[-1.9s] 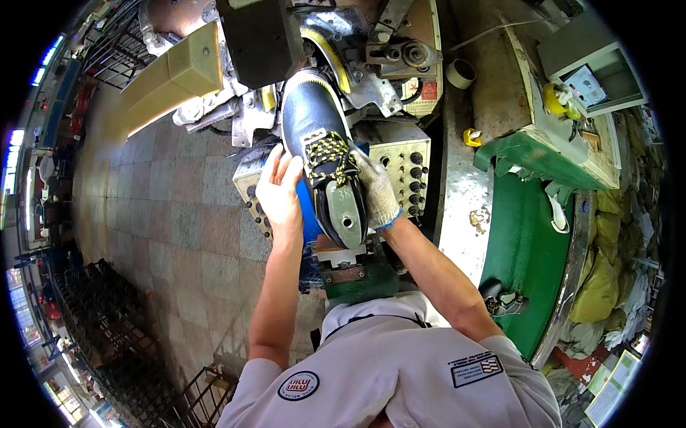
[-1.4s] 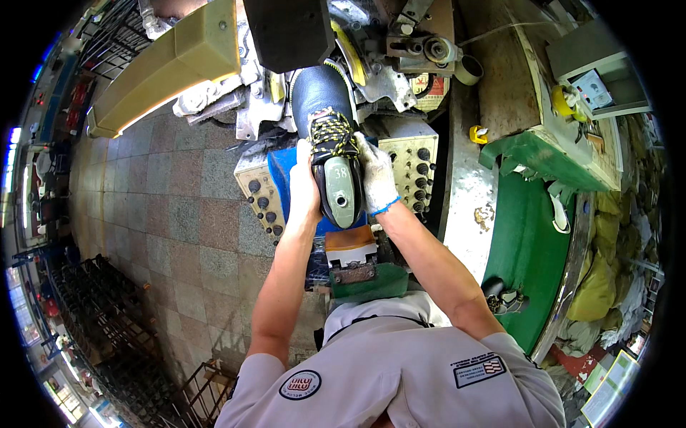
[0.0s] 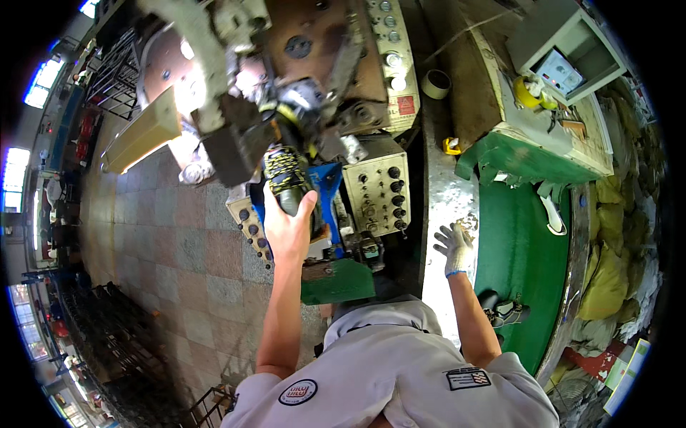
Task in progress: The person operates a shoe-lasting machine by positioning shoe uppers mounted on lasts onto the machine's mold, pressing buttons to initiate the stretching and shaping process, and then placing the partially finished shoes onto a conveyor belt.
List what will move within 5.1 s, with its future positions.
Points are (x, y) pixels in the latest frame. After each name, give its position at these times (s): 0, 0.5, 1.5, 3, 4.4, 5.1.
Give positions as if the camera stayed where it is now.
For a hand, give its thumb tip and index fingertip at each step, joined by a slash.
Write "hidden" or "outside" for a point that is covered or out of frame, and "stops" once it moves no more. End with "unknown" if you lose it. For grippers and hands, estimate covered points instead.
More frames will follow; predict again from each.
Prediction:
black shoe with yellow laces: (287, 171) (261, 158) hidden hidden (297, 242) (226, 282)
black shoe with yellow laces: (551, 210) (551, 210) (533, 227) (284, 173) stops
left hand: (306, 197)/(272, 183) (277, 194)/(260, 189) (256, 202)/(253, 201) (261, 175)/(284, 174) (309, 241)/(296, 245) (220, 278)/(220, 270)
right hand: (456, 226)/(450, 224) (508, 224)/(503, 226) (529, 239)/(521, 227) (306, 161)/(302, 158) (413, 230)/(411, 224) (339, 329)/(356, 250)

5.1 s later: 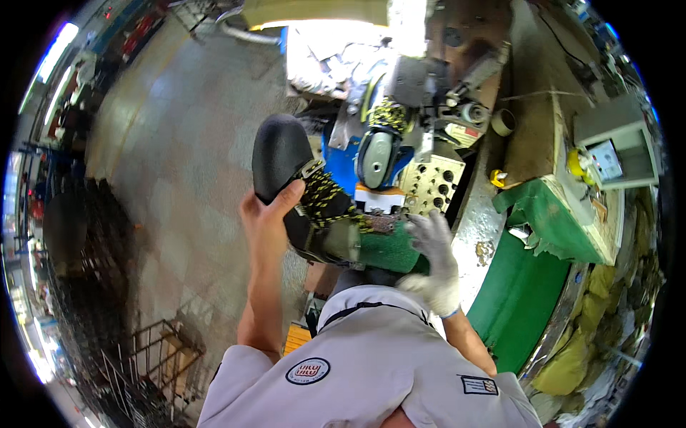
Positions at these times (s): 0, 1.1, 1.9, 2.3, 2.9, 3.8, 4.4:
black shoe with yellow laces: (305, 193) (481, 334) stops
black shoe with yellow laces: (384, 128) (363, 128) (478, 245) (483, 277) (472, 372) (476, 367) (476, 367)
black shoe with yellow laces: hidden (522, 236) (522, 236) (522, 236) (522, 236) (522, 240) (461, 195)
left hand: (299, 186)/(293, 181) (369, 136)/(355, 130) (442, 227)/(443, 236) (509, 259)/(504, 254) (442, 227)/(440, 214) (393, 218)/(387, 212) (440, 159)/(435, 162)
right hand: (400, 280)/(434, 215) (474, 320)/(472, 321) (521, 240)/(507, 214) (521, 276)/(515, 256) (504, 363)/(490, 368) (517, 237)/(515, 237) (473, 207)/(458, 194)

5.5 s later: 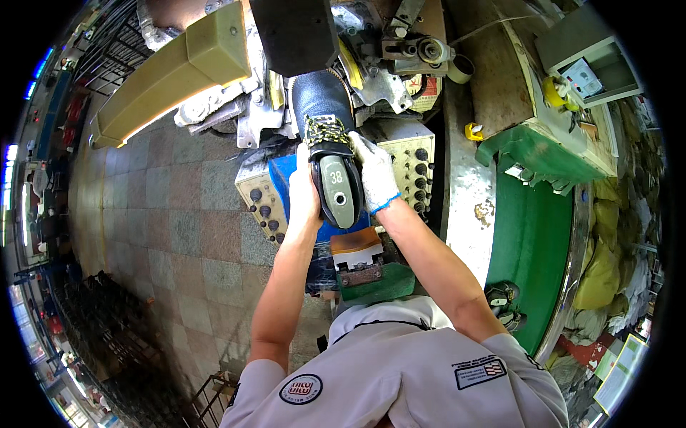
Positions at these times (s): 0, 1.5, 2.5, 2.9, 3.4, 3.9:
black shoe with yellow laces: (328, 148) (312, 154) (293, 171) (317, 150) hidden hidden
black shoe with yellow laces: hidden hidden (500, 182) (481, 210) (381, 198) (333, 151)
left hand: (298, 151)/(324, 151) (338, 182)/(308, 169) (327, 193)/(303, 181) (344, 181)/(319, 164) (330, 190)/(317, 171) (302, 154)/(319, 151)
right hand: (352, 138)/(344, 134) (480, 227)/(472, 226) (512, 183)/(503, 176) (488, 214)/(468, 204) (409, 186)/(383, 171) (354, 138)/(344, 131)

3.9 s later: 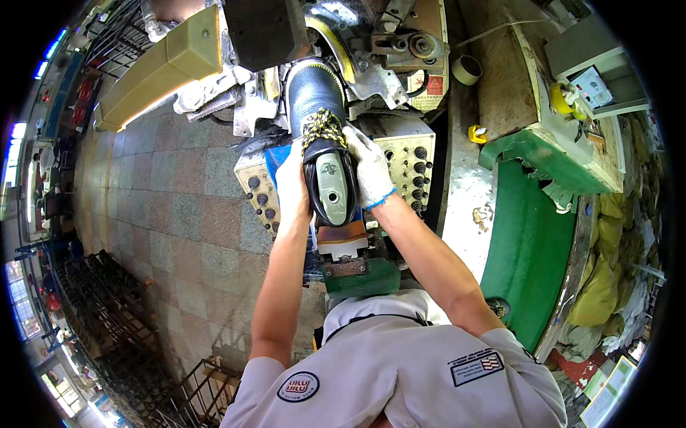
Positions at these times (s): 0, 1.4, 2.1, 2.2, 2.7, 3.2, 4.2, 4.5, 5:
black shoe with yellow laces: hidden (325, 212) (344, 231) (397, 240) (495, 266) (497, 281) stops
black shoe with yellow laces: (557, 195) (557, 195) (557, 195) (557, 195) (557, 195) (557, 195) (547, 224) (491, 211) (368, 178)
left hand: (295, 144)/(313, 142) (337, 226)/(310, 211) (346, 295)/(299, 258) (368, 293)/(334, 249) (497, 251)/(489, 235) (354, 209)/(338, 197) (367, 235)/(361, 225) (434, 204)/(428, 194) (349, 167)/(333, 146)
right hand: (347, 131)/(339, 124) (438, 211)/(432, 203) (353, 245)/(354, 199) (433, 226)/(410, 183) (527, 247)/(522, 227) (517, 221)/(515, 227) (538, 241)/(531, 227) (501, 224)/(487, 210) (399, 177)/(381, 164)

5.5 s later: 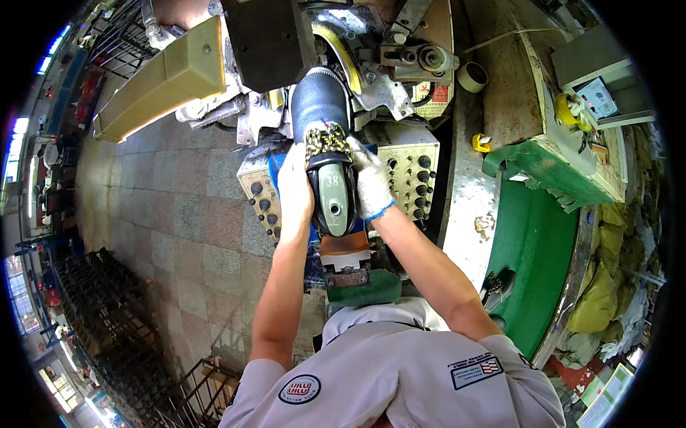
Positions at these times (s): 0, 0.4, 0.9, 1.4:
black shoe with yellow laces: (326, 150) (328, 149) (332, 148) (339, 142)
left hand: (298, 149)/(306, 142) (297, 149)/(324, 149) (304, 155)/(328, 158) (331, 240)/(315, 226)
right hand: (351, 144)/(340, 138) (351, 139)/(338, 139) (361, 148)/(346, 155) (442, 228)/(435, 220)

